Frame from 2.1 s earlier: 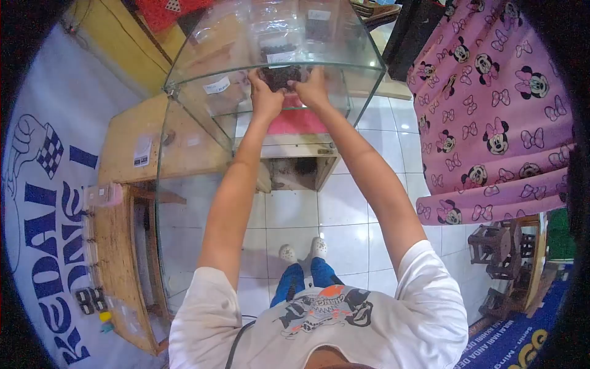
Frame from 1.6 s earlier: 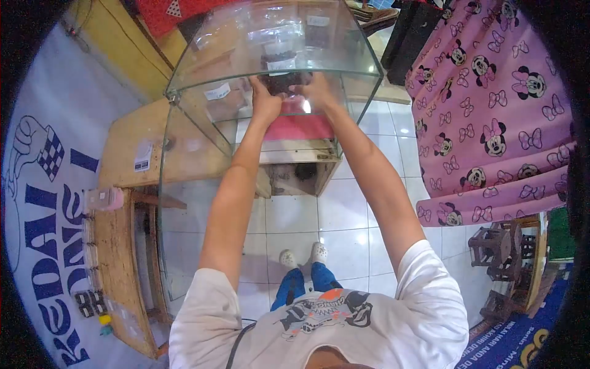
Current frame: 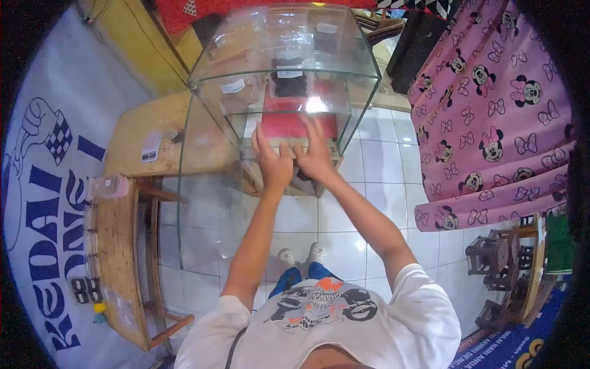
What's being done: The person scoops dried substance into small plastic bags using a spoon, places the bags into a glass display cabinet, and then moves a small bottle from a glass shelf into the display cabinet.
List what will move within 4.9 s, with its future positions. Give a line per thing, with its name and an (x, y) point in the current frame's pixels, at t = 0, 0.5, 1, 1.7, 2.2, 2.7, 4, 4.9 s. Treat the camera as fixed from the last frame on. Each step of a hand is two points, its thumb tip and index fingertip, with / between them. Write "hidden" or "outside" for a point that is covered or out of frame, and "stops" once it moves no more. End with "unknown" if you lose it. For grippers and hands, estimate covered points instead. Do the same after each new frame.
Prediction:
small labeled plastic bag of dark dried substance: (289, 83) (289, 83) (289, 83) (289, 83) (289, 83) (289, 83) hidden (318, 244)
left hand: (285, 142)/(258, 123) (259, 257)/(254, 244) (274, 247)/(271, 238) (300, 267)/(299, 259) (308, 275)/(306, 268) (297, 264)/(296, 259) unknown
right hand: (294, 143)/(304, 115) (266, 238)/(265, 218) (305, 198)/(305, 199) (327, 259)/(326, 258) (328, 268)/(329, 267) (315, 260)/(320, 255) unknown

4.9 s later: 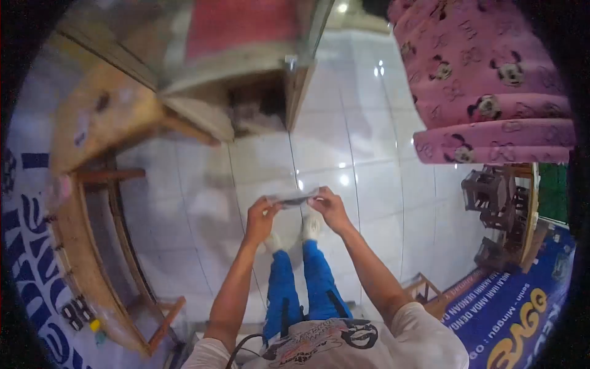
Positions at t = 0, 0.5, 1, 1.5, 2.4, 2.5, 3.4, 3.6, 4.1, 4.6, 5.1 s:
small labeled plastic bag of dark dried substance: (292, 199) (300, 139) outside (311, 26) (88, 285) (87, 283) outside outside outside hidden hidden
hinged glass cabinet door: (235, 37) (235, 37) (235, 37) (190, 36) (82, 146) (81, 151) (61, 153) stops
left hand: (278, 208)/(278, 202) (272, 145)/(270, 129) outside (277, 7)/(271, 7) (78, 293)/(76, 274) (78, 292)/(76, 272) outside outside unknown
right hand: (309, 202)/(311, 198) (332, 149)/(333, 132) outside (350, 34)/(354, 29) (94, 281)/(89, 268) (90, 280)/(87, 267) outside outside unknown

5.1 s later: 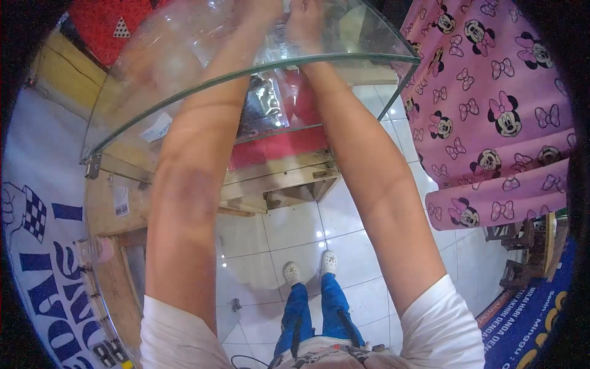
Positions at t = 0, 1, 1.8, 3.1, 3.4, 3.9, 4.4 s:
left hand: outside outside (277, 28)/(267, 22) (310, 311)/(307, 301) (309, 310)/(304, 302) (306, 303)/(301, 296) (292, 269)/(290, 264)
right hand: outside (276, 19)/(292, 11) (276, 106)/(285, 81) (330, 305)/(333, 297) (333, 301)/(334, 293) (321, 292)/(323, 285) (313, 258)/(316, 253)

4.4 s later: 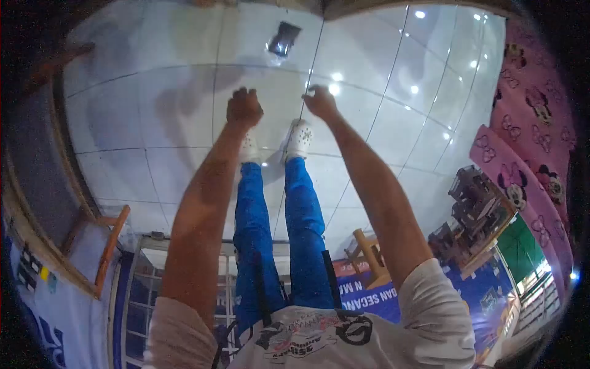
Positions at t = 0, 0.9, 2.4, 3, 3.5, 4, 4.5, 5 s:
small labeled plastic bag of dark dried substance: (284, 39) (289, 69) (451, 359) hidden hidden hidden hidden hidden
left hand: (255, 103)/(252, 93) (275, 61)/(267, 50) (378, 336)/(386, 291) unknown
right hand: (302, 97)/(309, 91) (286, 58)/(285, 53) (497, 306)/(505, 269) unknown

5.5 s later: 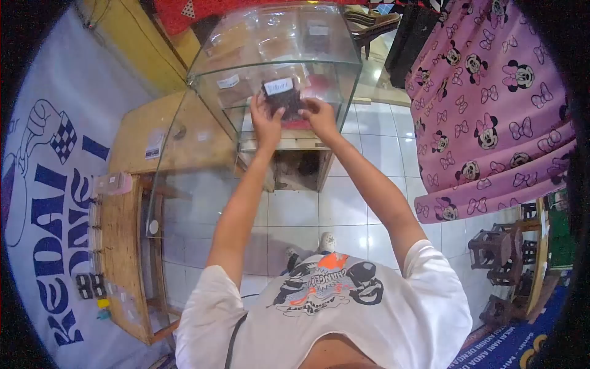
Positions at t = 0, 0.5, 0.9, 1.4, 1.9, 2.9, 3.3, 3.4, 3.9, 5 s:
small labeled plastic bag of dark dried substance: (281, 94) (284, 69) (281, 64) (281, 59) (280, 60) (274, 60) (277, 66) (277, 64) (278, 65) (282, 65)
hinged glass cabinet door: (189, 175) (189, 175) (189, 175) (189, 175) (189, 175) (189, 175) (189, 175) (189, 175) (189, 175) (230, 168)
left hand: (282, 109)/(257, 93) (283, 82)/(261, 68) (283, 76)/(261, 64) (283, 73)/(260, 58) (281, 69)/(262, 55) (275, 81)/(252, 64) (276, 82)/(257, 68) (277, 82)/(257, 67) (275, 84)/(255, 71) (276, 241)/(273, 235)
right hand: (297, 113)/(300, 103) (299, 79)/(303, 74) (296, 75)/(299, 70) (298, 68)/(302, 63) (288, 71)/(292, 62) (285, 79)/(292, 68) (289, 85)/(298, 69) (289, 85)/(297, 69) (295, 80)/(302, 66) (281, 223)/(281, 211)

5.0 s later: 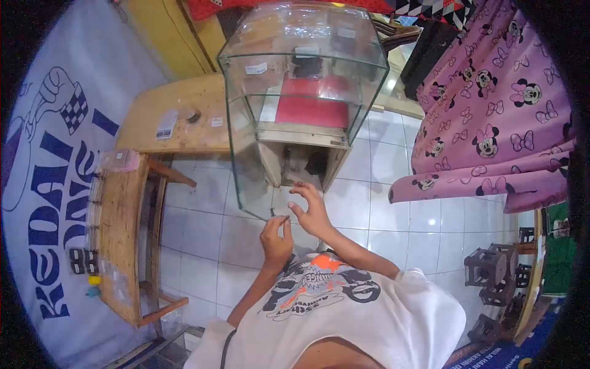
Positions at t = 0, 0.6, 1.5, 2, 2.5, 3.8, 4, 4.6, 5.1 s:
hinged glass cabinet door: (247, 148) (288, 123) (310, 95) (310, 95) (310, 95) hidden hidden hidden hidden
left hand: (287, 221)/(284, 215) (329, 186)/(326, 186) (298, 211)/(298, 200) (233, 265)/(219, 256) (196, 256)/(186, 249) (156, 351)/(153, 356) outside unknown
right hand: (293, 203)/(295, 191) (326, 192)/(335, 172) (319, 165)/(325, 152) (237, 252)/(230, 236) (198, 248)/(189, 235) (156, 343)/(150, 343) outside unknown

